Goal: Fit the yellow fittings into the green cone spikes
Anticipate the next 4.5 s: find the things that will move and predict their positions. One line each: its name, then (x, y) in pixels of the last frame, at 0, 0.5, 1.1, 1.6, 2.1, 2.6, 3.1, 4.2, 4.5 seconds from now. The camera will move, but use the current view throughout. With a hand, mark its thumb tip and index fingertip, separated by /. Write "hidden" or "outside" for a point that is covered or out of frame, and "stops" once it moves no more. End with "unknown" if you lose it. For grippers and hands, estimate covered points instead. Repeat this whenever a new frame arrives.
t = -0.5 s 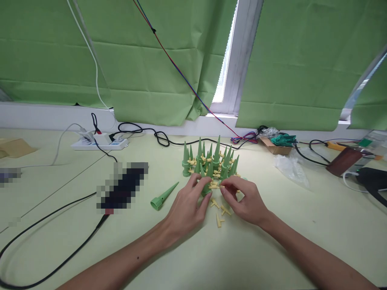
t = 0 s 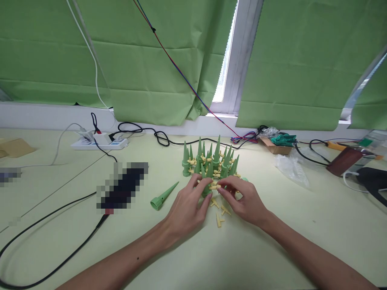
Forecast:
left hand: (210, 193)/(214, 183) (209, 195)/(214, 184) (210, 195)/(216, 185) (210, 197)/(215, 186) (209, 196)/(215, 186) (210, 197)/(216, 188) (209, 197)/(215, 187) (210, 198)/(216, 188) (211, 199)/(217, 191)
right hand: (221, 188)/(218, 187) (219, 189)/(216, 191) (219, 187)/(220, 195) (217, 192)/(220, 197) (215, 193)/(215, 189) (217, 190)/(224, 200) (216, 193)/(215, 191) (218, 193)/(218, 196) (217, 192)/(227, 202)

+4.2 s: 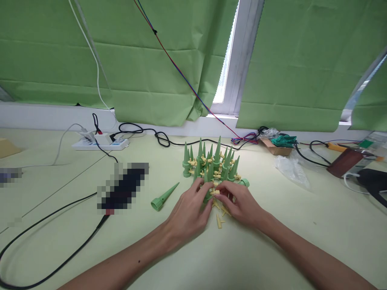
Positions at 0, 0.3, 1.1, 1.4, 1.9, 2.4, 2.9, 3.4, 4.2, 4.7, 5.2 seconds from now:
green cone spike: (207, 193) (207, 194) (207, 195) (207, 196) (206, 196) (204, 195) (204, 195) (205, 195) (206, 197) (207, 196) (178, 171)
yellow valve fitting: (215, 193) (215, 194) (214, 194) (214, 195) (214, 198) (215, 199) (215, 199) (215, 200) (214, 200) (217, 197) (179, 170)
left hand: (211, 199)/(216, 189) (211, 200)/(217, 192) (212, 198)/(215, 191) (210, 200)/(214, 194) (211, 200)/(215, 199) (208, 199)/(215, 201) (208, 200)/(213, 202) (209, 201)/(213, 203) (209, 201)/(213, 204) (213, 199)/(216, 200) (179, 174)/(182, 173)
right hand: (218, 194)/(219, 197) (218, 192)/(228, 203) (217, 195)/(217, 197) (217, 197)/(220, 200) (215, 200)/(224, 205) (216, 203)/(219, 203) (218, 202)/(222, 209) (218, 202)/(224, 212) (218, 200)/(225, 212) (222, 197)/(232, 210) (222, 200)/(236, 213)

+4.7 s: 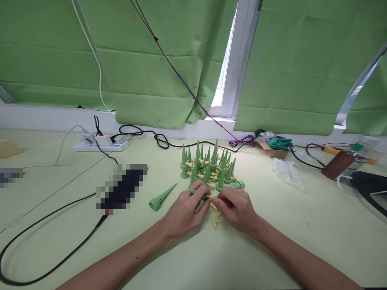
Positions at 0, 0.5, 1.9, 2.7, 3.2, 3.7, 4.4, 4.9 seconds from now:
green cone spike: (200, 195) (172, 172) (183, 176) stops
yellow valve fitting: (210, 197) (176, 171) hidden hidden hidden hidden hidden hidden
green cone spike: (161, 198) (161, 198) (161, 198) (167, 193) (172, 183) (196, 189) (194, 197) (194, 198)
left hand: (207, 199)/(210, 200) (176, 175)/(178, 174) (140, 188)/(134, 184) (165, 192)/(164, 191) (165, 193)/(168, 193) (198, 194)/(190, 196) (196, 196)/(189, 197) (190, 193)/(180, 205)
right hand: (216, 197)/(224, 209) (215, 200)/(229, 212) (207, 210)/(223, 221) (218, 187)/(230, 197) (237, 174)/(246, 184) (240, 174)/(252, 182) (233, 177)/(244, 186) (219, 204)/(221, 206)

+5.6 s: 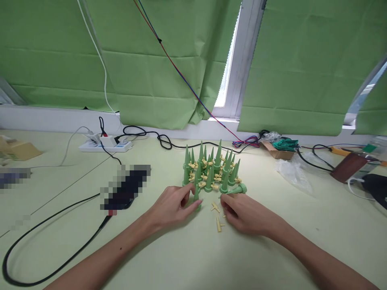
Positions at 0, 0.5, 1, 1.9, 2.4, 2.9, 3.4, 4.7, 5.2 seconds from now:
yellow valve fitting: (225, 212) (224, 210) (225, 211) (211, 209) (211, 204) (210, 205) (212, 205) (208, 205) (209, 205)
left hand: (198, 202)/(189, 203) (199, 201)/(190, 201) (197, 198)/(186, 201) (209, 216)/(205, 221) (202, 207)/(205, 209) (198, 208)/(204, 210) (193, 194)/(193, 191) (206, 199)/(199, 207) (204, 205)/(202, 209)
right hand: (229, 210)/(230, 213) (229, 206)/(224, 209) (225, 202)/(224, 210) (213, 201)/(215, 207) (214, 200)/(214, 199) (212, 207)/(215, 213) (214, 202)/(216, 209) (212, 206)/(213, 214) (210, 204)/(214, 214)

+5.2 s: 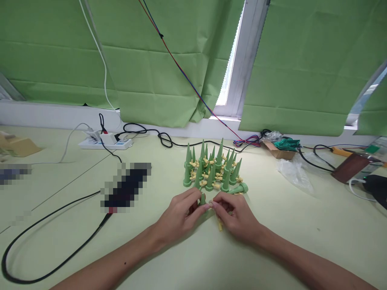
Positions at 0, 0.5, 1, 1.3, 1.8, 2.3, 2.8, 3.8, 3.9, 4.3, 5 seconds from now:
green cone spike: (203, 200) (208, 210) (212, 198) (212, 209) (210, 208) (210, 208) (211, 203) (208, 202) (208, 202) (211, 207) (212, 209)
yellow valve fitting: (211, 205) (212, 206) (219, 194) (217, 197) (217, 201) (217, 201) (218, 199) (215, 204) (215, 204) (215, 203) (217, 199)
left hand: (206, 205)/(204, 208) (207, 212)/(211, 212) (202, 194)/(199, 204) (209, 196)/(203, 212) (210, 205)/(202, 208) (203, 206)/(212, 203) (206, 204)/(203, 207) (213, 205)/(211, 212) (212, 207)/(206, 214) (205, 207)/(217, 203) (211, 196)/(207, 212)
right hand: (213, 203)/(216, 213) (210, 200)/(216, 213) (219, 188)/(222, 198) (219, 193)/(221, 203) (218, 195)/(219, 207) (216, 196)/(221, 210) (220, 195)/(222, 206) (217, 198)/(220, 209) (217, 198)/(220, 209) (215, 196)/(219, 207) (220, 195)/(218, 202)

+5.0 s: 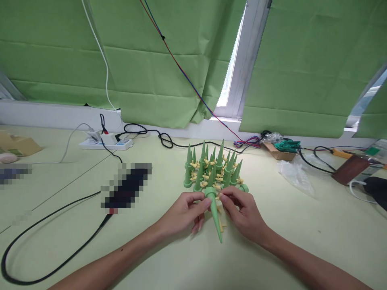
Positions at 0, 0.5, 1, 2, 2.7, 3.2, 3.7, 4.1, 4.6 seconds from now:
green cone spike: (214, 210) (214, 212) (212, 210) (210, 204) (212, 209) (216, 200) (215, 214) (214, 212) (211, 212)
left hand: (213, 197)/(209, 213) (216, 208)/(204, 211) (206, 210)/(215, 205) (213, 201)/(204, 215) (208, 211)/(219, 206) (211, 198)/(205, 207) (216, 208)/(212, 212) (216, 212)/(212, 200) (206, 212)/(218, 207)
right hand: (221, 196)/(219, 204) (221, 197)/(221, 207) (219, 199)/(222, 212) (219, 200)/(217, 207) (216, 199)/(220, 211) (224, 192)/(223, 201) (220, 199)/(217, 205) (220, 199)/(221, 208) (218, 199)/(220, 212)

